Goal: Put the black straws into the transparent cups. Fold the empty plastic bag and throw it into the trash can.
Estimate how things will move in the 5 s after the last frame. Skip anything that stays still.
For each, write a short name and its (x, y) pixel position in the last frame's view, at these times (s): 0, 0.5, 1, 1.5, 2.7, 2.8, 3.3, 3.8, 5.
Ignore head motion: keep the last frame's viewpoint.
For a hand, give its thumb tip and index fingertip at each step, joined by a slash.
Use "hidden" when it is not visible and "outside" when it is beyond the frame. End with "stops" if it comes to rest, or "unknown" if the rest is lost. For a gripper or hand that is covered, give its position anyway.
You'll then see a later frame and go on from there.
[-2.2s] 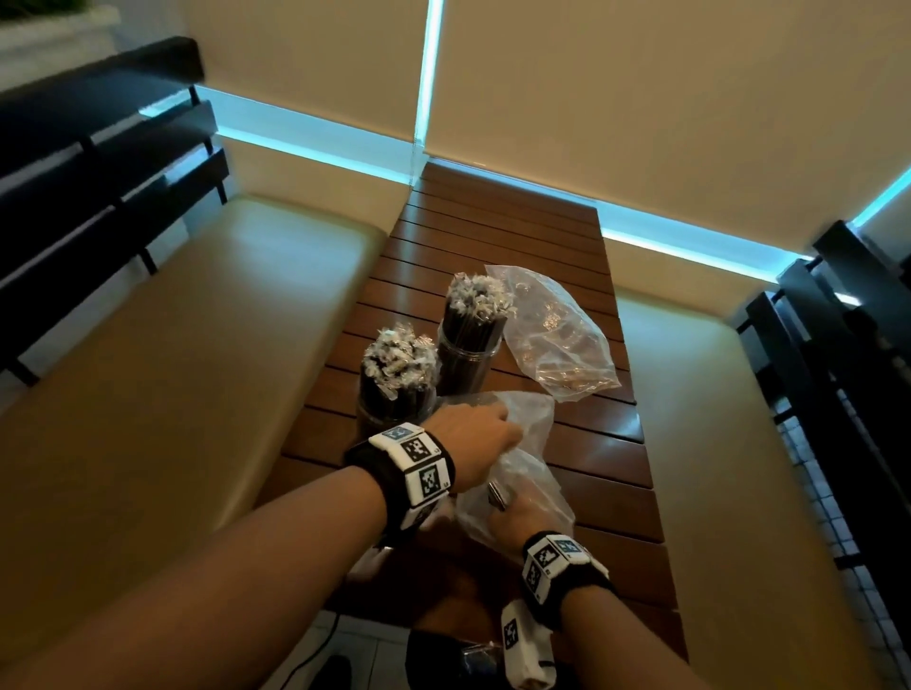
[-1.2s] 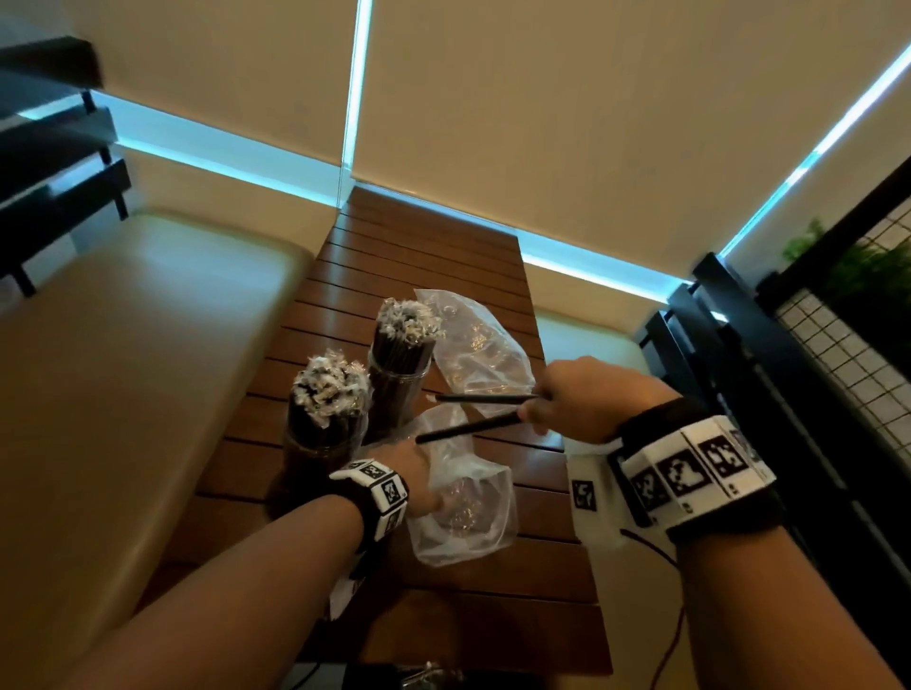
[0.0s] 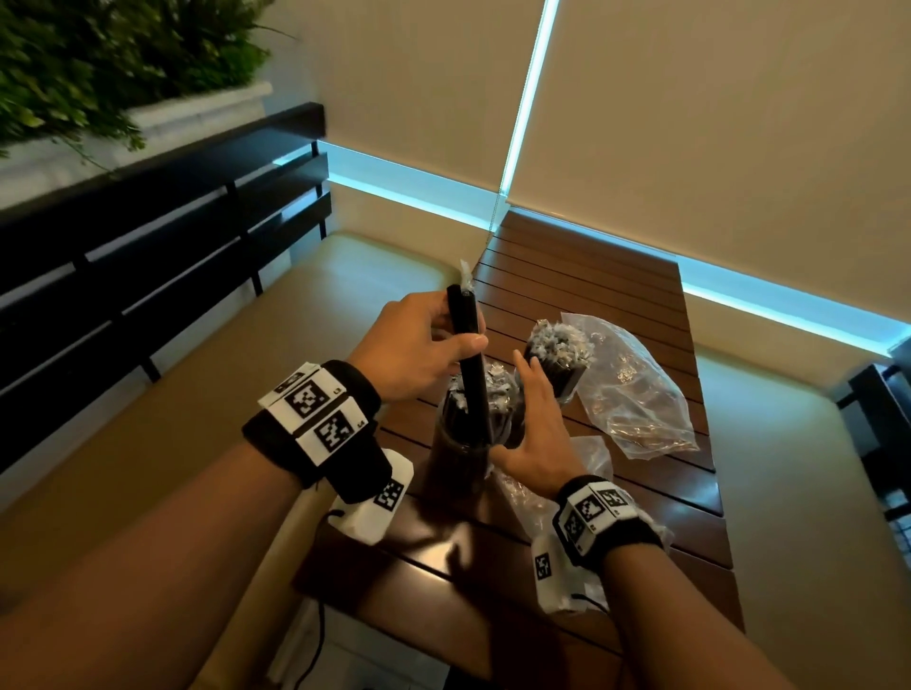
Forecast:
small bunch of black straws: (471, 363) (445, 365) (468, 371) (480, 377) hidden hidden hidden hidden hidden
clear plastic zip bag: (581, 477) (581, 477) (581, 477) (581, 477) (581, 477) (581, 477) (597, 504) (617, 557) (619, 541)
labelled transparent cup of straws: (470, 431) (464, 434) (459, 441) (459, 450) hidden hidden (465, 424) stops
left hand: (483, 337)/(481, 329) (460, 341)/(459, 330) (483, 366)/(483, 357) (492, 377)/(499, 368) (521, 396)/(504, 359) (520, 398)/(505, 361) (590, 439)/(577, 384) (541, 558)/(519, 520) (521, 541)/(496, 487)
right hand: (486, 446)/(515, 354) (448, 458)/(477, 393) (460, 450)/(478, 398) (463, 446)/(491, 405) (477, 437)/(494, 404) (474, 435)/(492, 399) (550, 554)/(564, 519) (586, 633)/(581, 585) (677, 565)/(672, 594)

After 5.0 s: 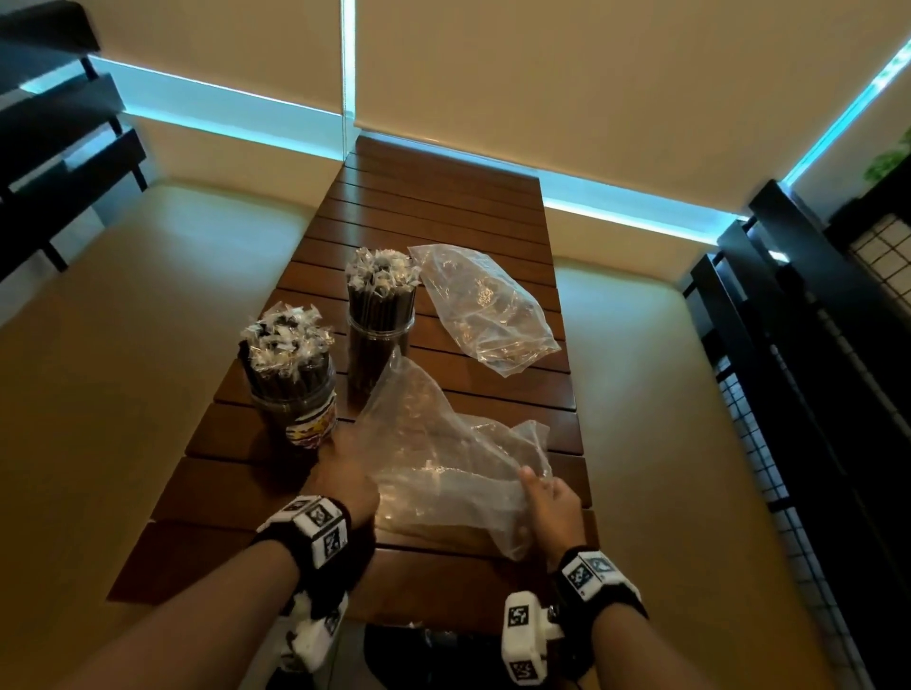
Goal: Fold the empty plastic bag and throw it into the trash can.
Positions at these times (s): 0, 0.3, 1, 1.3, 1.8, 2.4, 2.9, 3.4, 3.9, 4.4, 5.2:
clear plastic zip bag: (444, 462) (458, 507) (435, 511) (429, 506) (455, 472) (548, 316) (469, 453) (478, 464) (476, 470) (468, 473) (452, 461)
left hand: (375, 482)/(347, 436) (426, 485)/(422, 424) (412, 571)/(401, 477) (387, 596)/(401, 478) (386, 520)/(355, 439) (473, 334)/(495, 309) (441, 519)/(456, 511) (396, 519)/(404, 497) (422, 472)/(426, 460) (415, 477)/(431, 469) (387, 466)/(382, 469)
right hand: (521, 467)/(522, 493) (554, 462)/(517, 496) (478, 436)/(492, 477) (510, 431)/(504, 454) (537, 460)/(531, 448) (557, 395)/(633, 356) (493, 550)/(478, 510) (515, 491)/(512, 518) (522, 474)/(523, 503) (490, 493)/(497, 484) (492, 475)/(505, 474)

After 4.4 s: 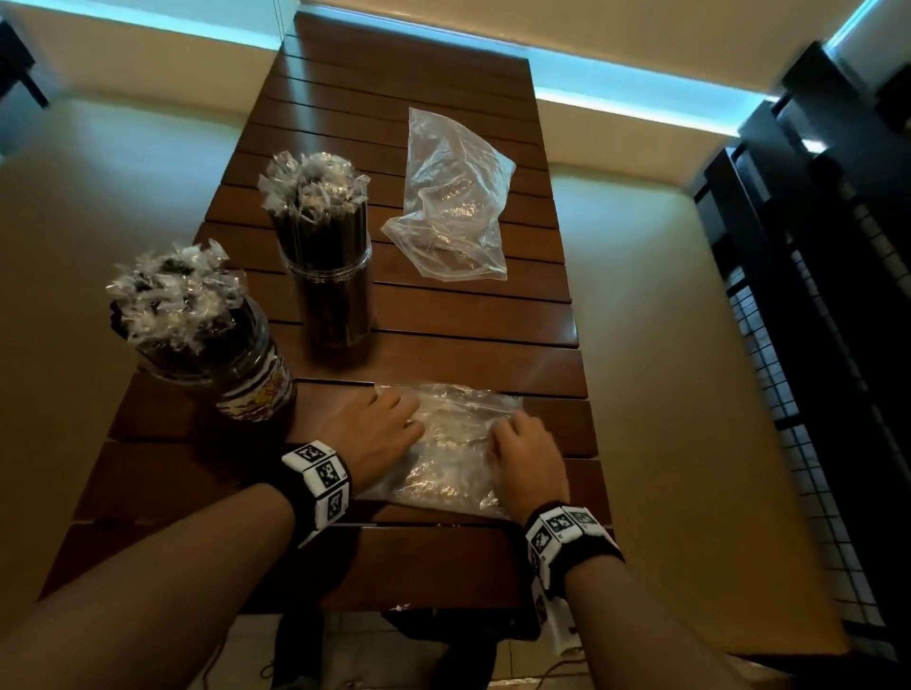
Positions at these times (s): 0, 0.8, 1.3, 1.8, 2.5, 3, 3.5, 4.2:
clear plastic zip bag: (448, 448) (431, 434) (433, 436) (459, 426) (436, 424) (410, 383) (383, 408) (393, 398)
clear plastic zip bag: (454, 199) (454, 199) (454, 199) (454, 199) (454, 199) (454, 199) (454, 199) (491, 251)
left hand: (392, 442)/(411, 431) (358, 431)/(354, 434) (378, 453)/(358, 444) (456, 419)/(432, 440) (417, 442)/(405, 439) (422, 386)/(392, 387) (365, 414)/(363, 379) (405, 409)/(371, 298)
right hand: (482, 451)/(490, 441) (483, 431)/(498, 429) (416, 497)/(425, 439) (446, 486)/(433, 478) (462, 419)/(466, 436) (418, 405)/(408, 416) (467, 300)/(458, 275) (581, 183)/(542, 170)

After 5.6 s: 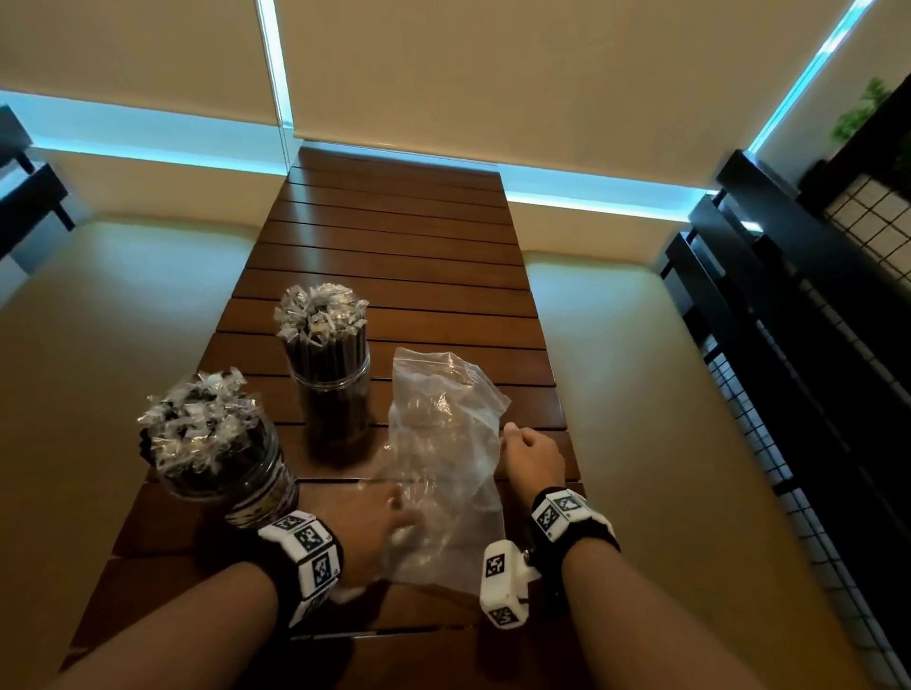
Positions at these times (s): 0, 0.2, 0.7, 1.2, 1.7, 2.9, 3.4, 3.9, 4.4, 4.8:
clear plastic zip bag: (349, 590) (327, 613) (302, 617) (335, 588) (322, 596) (359, 597) (346, 584) (361, 584) (342, 588) (344, 599)
clear plastic zip bag: (443, 467) (441, 470) (445, 479) (447, 447) (435, 458) (446, 482) (453, 469) (447, 482) (444, 496) (440, 490)
left hand: (379, 567)/(420, 519) (357, 573)/(408, 539) (335, 581)/(398, 545) (369, 556)/(376, 542) (399, 540)/(385, 488) (389, 523)/(362, 510) (363, 550)/(367, 529) (389, 514)/(368, 518) (377, 527)/(379, 501) (363, 527)/(368, 512)
right hand: (513, 421)/(505, 447) (489, 417)/(522, 386) (525, 405)/(527, 410) (412, 585)/(427, 520) (473, 495)/(459, 507) (486, 540)/(481, 513) (485, 529)/(473, 519) (475, 507)/(493, 529) (452, 584)/(463, 521) (483, 509)/(485, 517)

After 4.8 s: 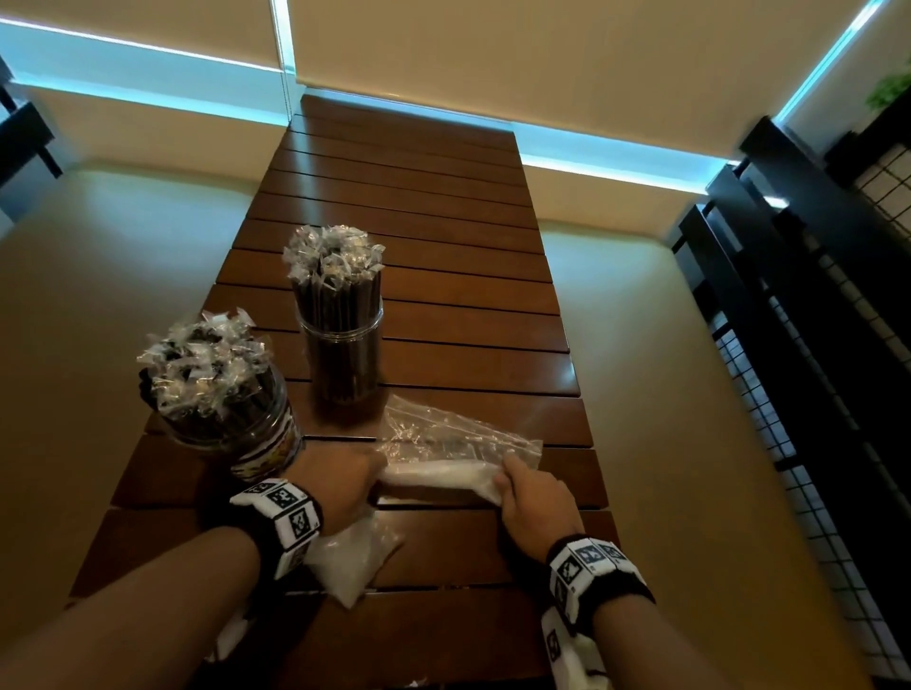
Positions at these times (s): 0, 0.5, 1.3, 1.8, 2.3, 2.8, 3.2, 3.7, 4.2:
clear plastic zip bag: (353, 556) (369, 550) (399, 525) (417, 553) (409, 550) (389, 505) (386, 486) (402, 434) (427, 385)
clear plastic zip bag: (453, 451) (429, 483) (441, 466) (455, 472) (435, 467) (398, 414) (428, 382) (429, 384) (466, 352)
left hand: (373, 485)/(378, 471) (364, 466)/(350, 461) (397, 464)/(384, 438) (429, 480)/(409, 470) (411, 482)/(405, 470) (382, 416)/(372, 406) (413, 400)/(398, 382) (402, 324)/(378, 320) (423, 286)/(386, 279)
right hand: (498, 471)/(499, 480) (476, 505)/(477, 491) (452, 523)/(433, 488) (427, 520)/(416, 512) (454, 493)/(460, 474) (426, 406)/(409, 405) (417, 396)/(419, 369) (427, 393)/(420, 367) (456, 379)/(478, 334)

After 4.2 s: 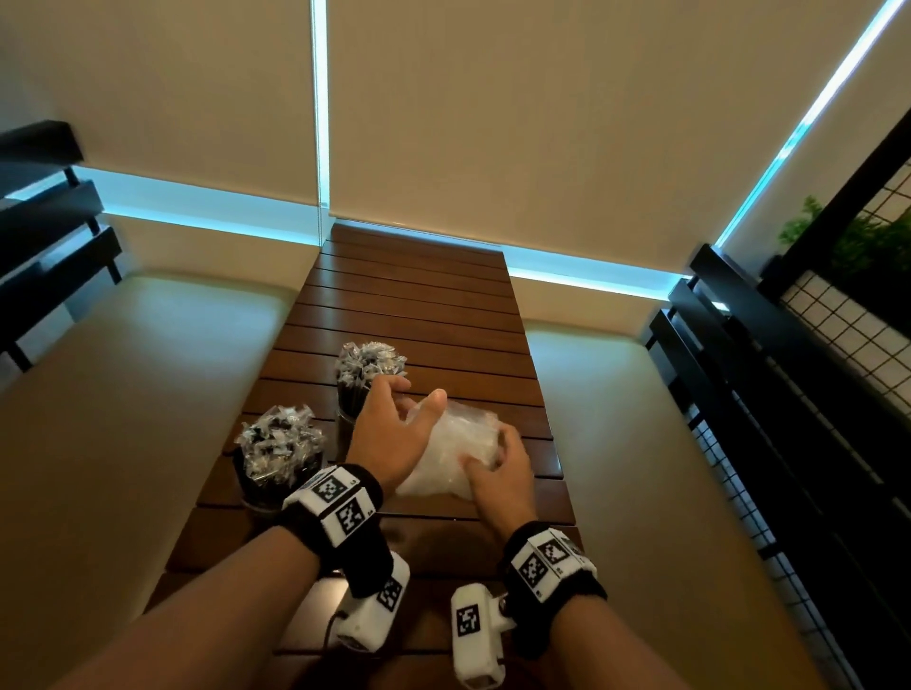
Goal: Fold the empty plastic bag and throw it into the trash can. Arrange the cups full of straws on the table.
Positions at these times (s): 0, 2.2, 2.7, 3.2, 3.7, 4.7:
labelled transparent cup of straws: (279, 458) (279, 458) (279, 458) (279, 458) (293, 460) (384, 377)
plain transparent cup of straws: (366, 390) (366, 390) (366, 390) (366, 390) (366, 390) (446, 384)

